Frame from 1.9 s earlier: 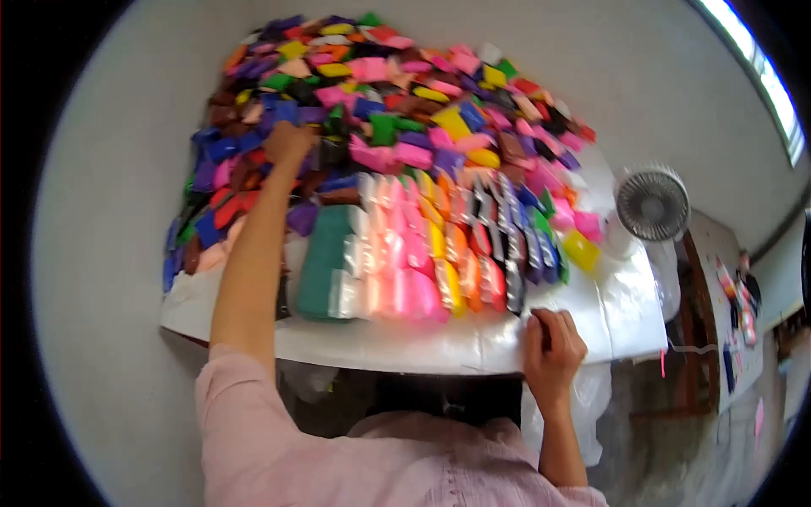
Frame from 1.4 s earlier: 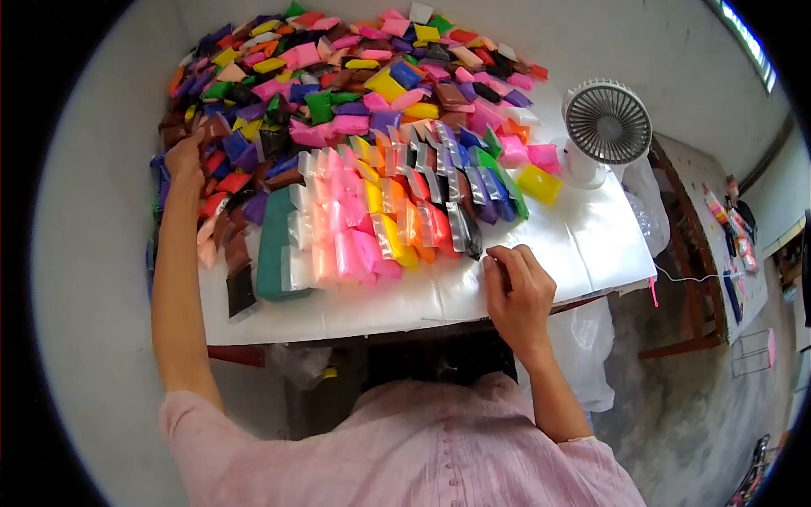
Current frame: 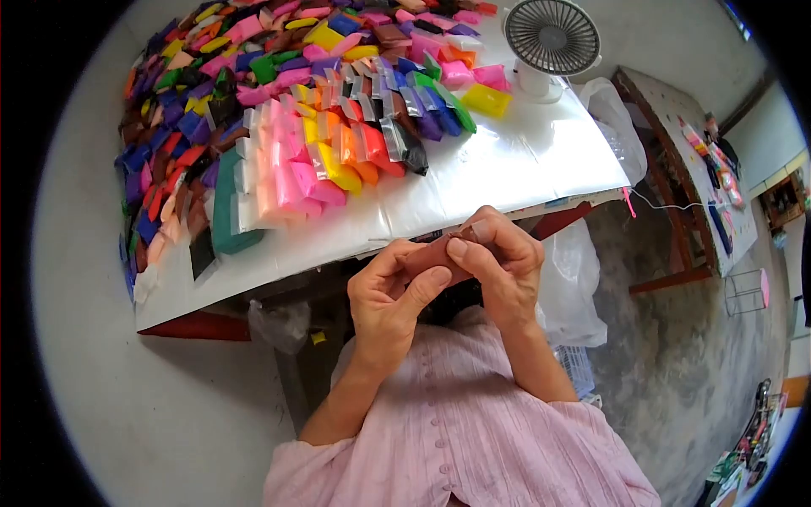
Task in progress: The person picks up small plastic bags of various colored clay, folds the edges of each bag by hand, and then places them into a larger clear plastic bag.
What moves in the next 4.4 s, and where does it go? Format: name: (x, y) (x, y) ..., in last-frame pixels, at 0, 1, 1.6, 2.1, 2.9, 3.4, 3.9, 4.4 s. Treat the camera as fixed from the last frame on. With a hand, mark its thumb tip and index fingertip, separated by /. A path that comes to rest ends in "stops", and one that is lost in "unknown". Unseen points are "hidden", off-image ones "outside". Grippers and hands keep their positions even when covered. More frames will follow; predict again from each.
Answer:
brown clay bag: (435, 257) (427, 247) (438, 261) (437, 271) (437, 269) (436, 274) (451, 248) (456, 252)
left hand: (441, 272)/(438, 253) (397, 236)/(407, 263) (423, 268)/(423, 253) (424, 266)/(416, 267) (428, 273)/(426, 274) (426, 272)/(424, 270) (422, 258)/(443, 266) (445, 264)/(452, 261)
right hand: (450, 244)/(466, 255) (464, 250)/(480, 202) (437, 274)/(450, 262) (445, 273)/(447, 264) (439, 266)/(430, 267) (443, 269)/(438, 251) (451, 294)/(446, 279) (458, 252)/(464, 248)

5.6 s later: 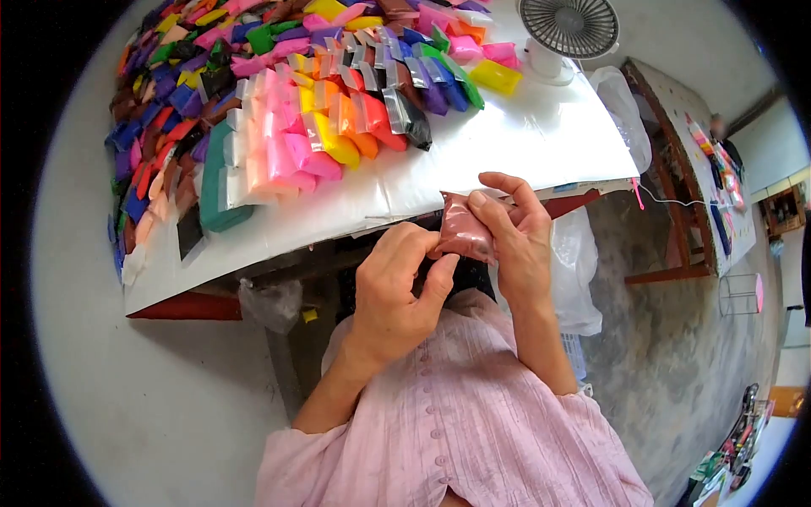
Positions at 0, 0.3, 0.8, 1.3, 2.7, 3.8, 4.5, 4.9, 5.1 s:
brown clay bag: (465, 228) (471, 232) (466, 219) (467, 224) (467, 195) (433, 117) stops
left hand: (447, 259)/(442, 248) (455, 258)/(443, 251) (446, 242)/(438, 241) (451, 254)/(442, 255) (456, 239)/(438, 174) (410, 225)/(411, 203) stops
right hand: (475, 192)/(481, 180) (480, 199)/(486, 184) (486, 255)/(502, 246) (486, 255)/(502, 260) (449, 230)/(469, 174) (443, 140)/(443, 104) (442, 141)/(447, 119) (444, 141)/(450, 120) (438, 138)/(448, 120)

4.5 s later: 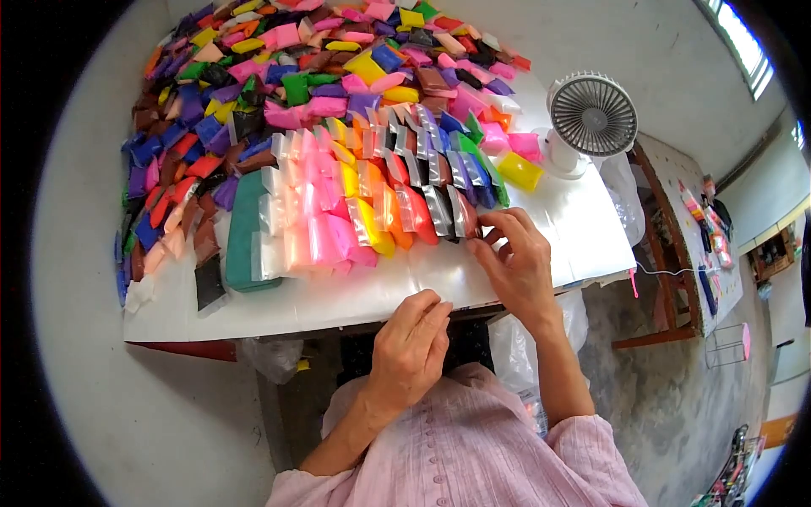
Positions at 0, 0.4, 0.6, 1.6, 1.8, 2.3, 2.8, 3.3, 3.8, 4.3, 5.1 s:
purple clay bag: (218, 142) (218, 142) (218, 142) (218, 142) (218, 142) (218, 142) (216, 130) (356, 260) (484, 324) (465, 337) (477, 333)
left hand: (442, 321)/(447, 305) (443, 322)/(447, 306) (443, 322)/(448, 306) (236, 201)/(243, 180) (196, 118)/(204, 108) (207, 149)/(206, 137) (212, 137)/(202, 130) (346, 268)/(336, 234) (465, 336)/(461, 309) (459, 337)/(456, 331) (470, 342)/(471, 326)
right hand: (474, 243)/(482, 222) (476, 243)/(485, 224) (471, 239)/(482, 223) (514, 248)/(519, 246) (515, 246)/(519, 246) (514, 242)/(518, 246) (515, 242)/(521, 247) (506, 283)/(507, 272) (478, 338)/(490, 330) (458, 349)/(474, 342) (483, 342)/(504, 301)

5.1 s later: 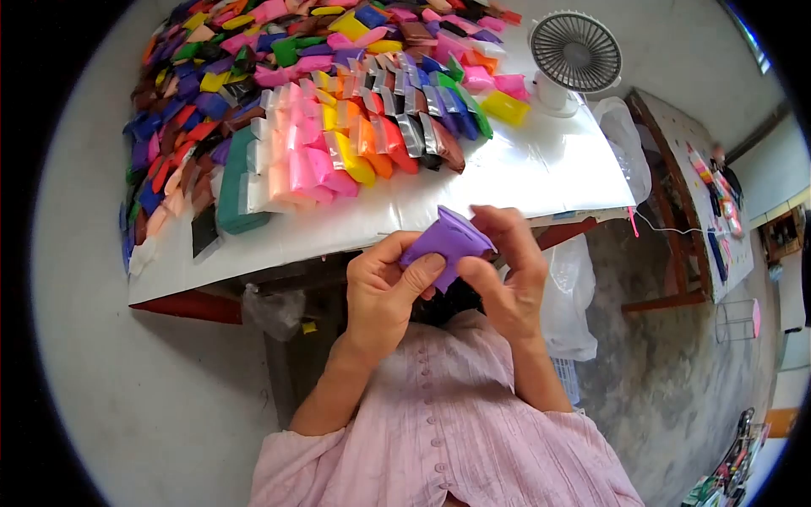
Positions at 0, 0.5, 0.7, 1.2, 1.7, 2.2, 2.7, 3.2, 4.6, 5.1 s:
purple clay bag: (447, 245) (461, 259) (455, 253) (450, 239) (458, 235) (459, 233) (446, 228) (457, 234) (462, 141) (462, 141)
left hand: (440, 254)/(444, 241) (458, 271)/(461, 253) (451, 267)/(451, 250) (439, 251)/(443, 237) (432, 246)/(443, 251) (432, 258)/(430, 250) (428, 258)/(423, 256) (418, 260)/(420, 250) (380, 253)/(386, 237) (156, 137)/(164, 124)
right hand: (457, 257)/(478, 215) (449, 250)/(460, 244) (449, 243)/(459, 240) (460, 243)/(464, 253) (449, 244)/(457, 262) (469, 216)/(463, 252) (462, 253)/(479, 258) (469, 270)/(474, 260) (476, 174)/(480, 151) (501, 164)/(499, 151)

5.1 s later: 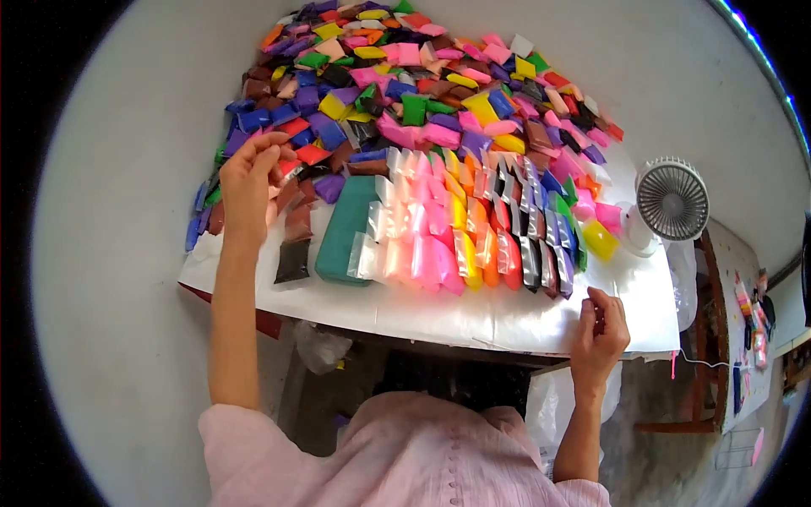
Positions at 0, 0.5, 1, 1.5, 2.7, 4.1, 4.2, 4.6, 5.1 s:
blue clay bag: (329, 133) (335, 130) (311, 126) (520, 342) (547, 371) (545, 364) (549, 362) (543, 364) (550, 369)
left hand: (275, 149)/(287, 139) (333, 136)/(328, 118) (307, 122)/(300, 113) (512, 356)/(509, 329) (547, 376)/(545, 365) (516, 379)/(547, 362) (514, 383)/(528, 343) (535, 379)/(532, 370) (533, 381)/(532, 377)
right hand: (590, 303)/(592, 292) (588, 302)/(587, 294) (590, 302)/(590, 295) (511, 362)/(525, 341) (546, 389)/(545, 382) (562, 363)/(546, 356) (564, 363)/(555, 352) (545, 370)/(545, 361) (561, 359)/(553, 365)

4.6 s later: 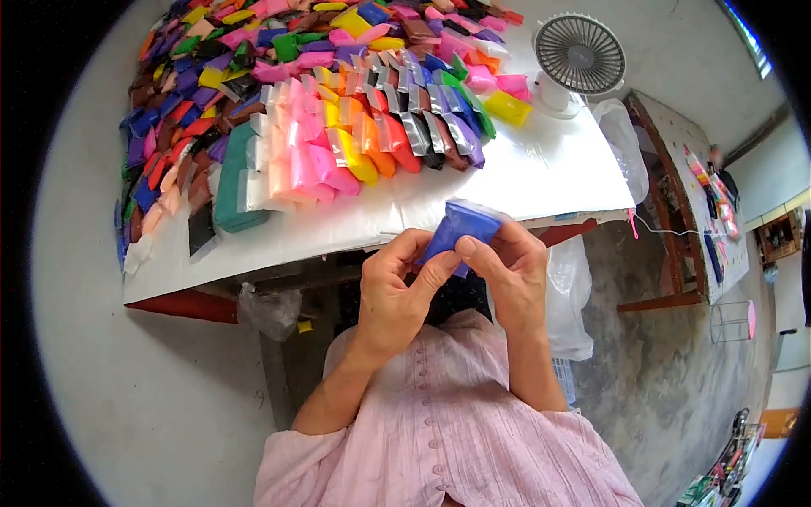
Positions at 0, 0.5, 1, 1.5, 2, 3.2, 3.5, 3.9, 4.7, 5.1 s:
blue clay bag: (461, 236) (473, 241) (478, 239) (466, 226) (471, 228) (480, 136) stops
left hand: (453, 254)/(452, 247) (454, 258)/(455, 256) (453, 261)/(446, 253) (447, 250)/(440, 245) (443, 259)/(442, 261) (434, 233)/(438, 220) (431, 236)/(436, 223) (416, 245)/(423, 229) (265, 41)/(267, 21) (273, 55)/(273, 48)
right hand: (461, 240)/(461, 231) (478, 224)/(474, 235) (489, 212)/(478, 226) (477, 259)/(492, 254) (487, 257)/(497, 265) (488, 166)/(496, 135) (497, 173)/(505, 143) (499, 168)/(509, 149) (527, 159)/(531, 171) (526, 158)/(530, 171)

